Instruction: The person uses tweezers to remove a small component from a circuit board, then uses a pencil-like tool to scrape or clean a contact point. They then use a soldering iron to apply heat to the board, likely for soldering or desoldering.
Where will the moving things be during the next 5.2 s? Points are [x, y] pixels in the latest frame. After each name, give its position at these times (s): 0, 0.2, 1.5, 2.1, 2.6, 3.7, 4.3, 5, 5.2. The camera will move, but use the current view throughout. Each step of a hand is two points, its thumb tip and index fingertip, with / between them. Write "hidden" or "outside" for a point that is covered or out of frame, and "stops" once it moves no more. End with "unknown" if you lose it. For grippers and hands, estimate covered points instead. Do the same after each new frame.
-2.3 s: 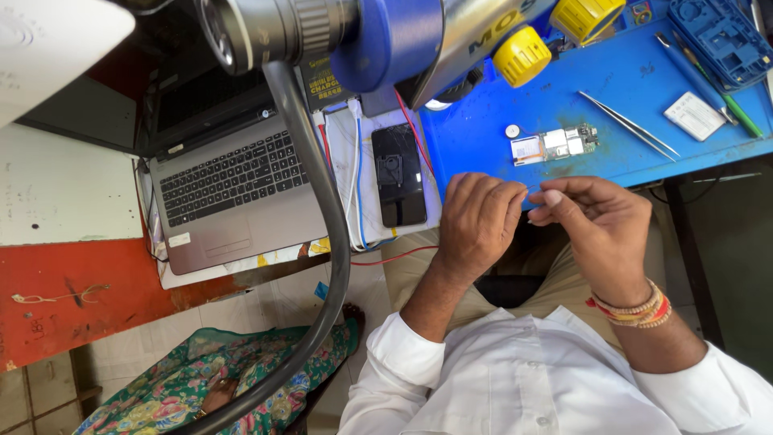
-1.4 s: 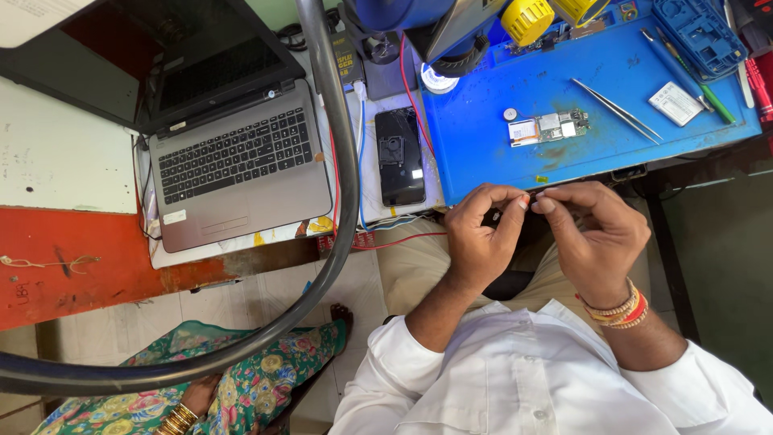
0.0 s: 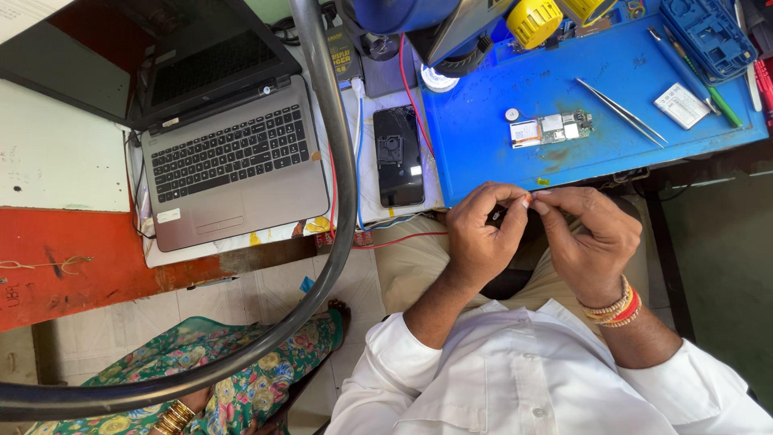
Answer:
green-handled scalpel: [716, 98] [716, 98] [716, 98] [716, 98] [714, 132] [535, 208] [523, 204] [516, 206] [513, 208]
left hand: [523, 197]/[521, 197] [518, 195]/[517, 195] [497, 154]/[497, 156] [496, 153]/[494, 155] [490, 157]/[490, 156] [485, 157]/[485, 156] stops
right hand: [537, 198]/[544, 191] [546, 191]/[552, 188] outside [734, 108]/[745, 121] [739, 155]/[748, 159] [512, 181]/[523, 183] [504, 179]/[515, 183] [500, 180]/[509, 183] [497, 182]/[505, 183]

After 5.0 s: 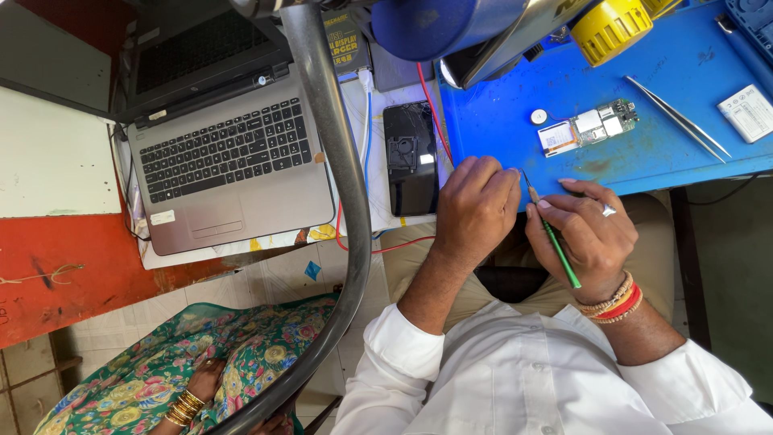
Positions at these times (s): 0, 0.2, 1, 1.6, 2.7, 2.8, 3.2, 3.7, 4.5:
green-handled scalpel: [552, 237] [549, 239] [538, 244] [558, 240] [557, 240] [557, 240] [557, 240] [555, 240] [561, 243]
right hand: [532, 202]/[544, 208] [529, 205]/[539, 208] [526, 208]/[529, 211] [535, 206]/[548, 208] stops

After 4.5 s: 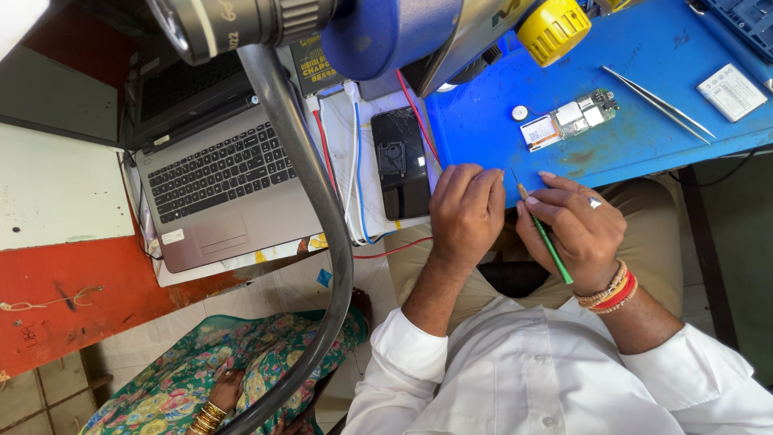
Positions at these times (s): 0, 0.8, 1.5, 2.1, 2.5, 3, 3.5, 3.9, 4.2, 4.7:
green-handled scalpel: [543, 234] [544, 235] [532, 237] [539, 240] [583, 211] [589, 210] [584, 215] [582, 216] [580, 214] [576, 214]
left hand: [499, 174]/[496, 174] [501, 173]/[498, 172] [498, 171]/[495, 170] [492, 170]/[488, 170] [498, 187]/[496, 187] [504, 202]/[504, 202] [510, 207]/[511, 203] [513, 213]/[516, 201] [508, 204]/[512, 204] [507, 208]/[511, 208]
right hand: [520, 200]/[532, 201] [519, 201]/[533, 202] [512, 204]/[522, 207] [517, 203]/[527, 206] [529, 192]/[553, 191] [528, 202]/[570, 196] [527, 200]/[569, 201] stops

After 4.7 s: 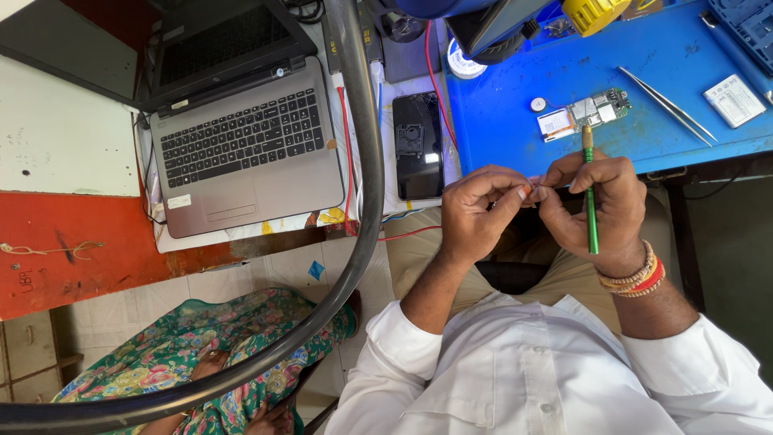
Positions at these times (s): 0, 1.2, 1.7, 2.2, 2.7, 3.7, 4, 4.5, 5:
green-handled scalpel: [589, 192] [584, 195] [581, 197] [584, 196] [589, 199] [576, 190] [566, 193] [562, 189] [604, 209]
left hand: [523, 188]/[526, 188] [521, 191]/[524, 191] [527, 190]/[528, 186] [510, 177]/[515, 172] [511, 176]/[514, 169] [519, 173]/[516, 167] [519, 177]/[516, 170] [513, 180]/[516, 175] [511, 172]/[513, 166]
right hand: [540, 184]/[580, 179] [537, 184]/[576, 181] [534, 183]/[576, 182] [540, 179]/[575, 179] [551, 175]/[581, 184] [537, 175]/[569, 181] [533, 177]/[560, 184] [539, 173]/[552, 179] [571, 177]/[570, 156]

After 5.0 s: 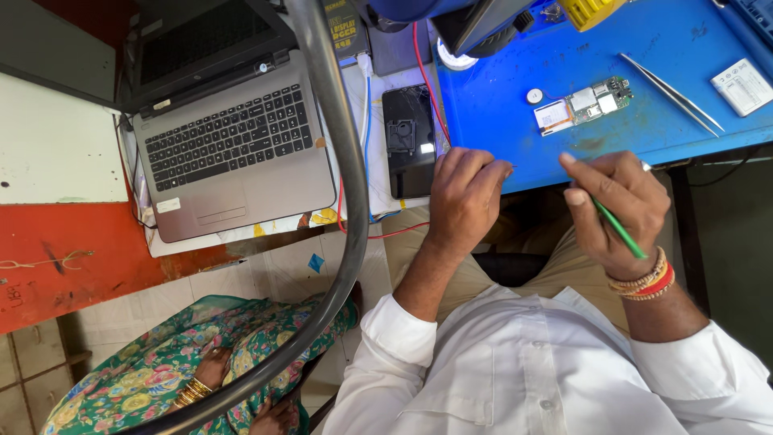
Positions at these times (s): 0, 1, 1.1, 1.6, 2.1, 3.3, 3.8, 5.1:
green-handled scalpel: [604, 211] [578, 193] [578, 195] [567, 200] [597, 195] [574, 210] stops
right hand: [569, 178]/[568, 156] [538, 171]/[561, 183] [538, 173]/[561, 185] [529, 178]/[550, 191] [569, 171]/[570, 147] [544, 186]/[559, 191] [544, 187]/[560, 192] [546, 194]/[554, 194]

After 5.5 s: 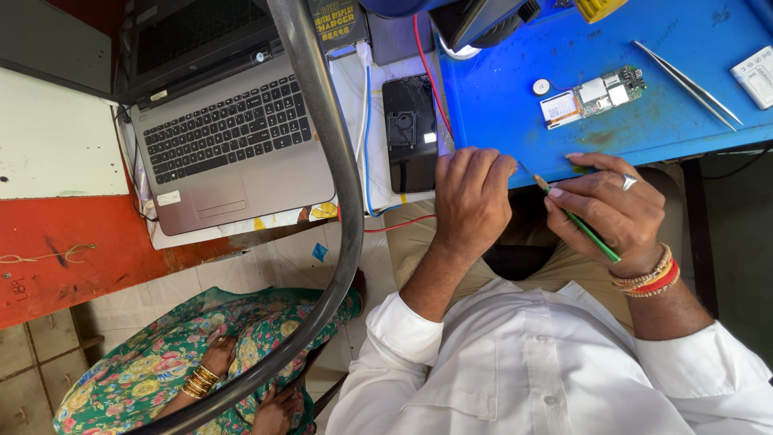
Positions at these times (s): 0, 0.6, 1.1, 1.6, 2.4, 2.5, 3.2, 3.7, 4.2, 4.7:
green-handled scalpel: [575, 219] [573, 224] [572, 229] [643, 227] [755, 100] [755, 66] [761, 1] stops
left hand: [512, 166]/[511, 162] [510, 166]/[507, 162] [499, 173]/[499, 172] [508, 181]/[503, 184] [527, 170]/[525, 170] [529, 155]/[526, 156] [560, 127]/[551, 130] [578, 156]/[569, 160] [572, 170]/[568, 161] [558, 138]/[557, 137]
right hand: [547, 191]/[556, 194] [543, 196]/[549, 199] [543, 204]/[549, 205] [601, 185]/[607, 183] [751, 103]/[727, 104] [749, 75]/[729, 77] [713, 76]/[698, 67] [595, 166]/[585, 161] [591, 168]/[583, 169] [610, 138]/[603, 137]

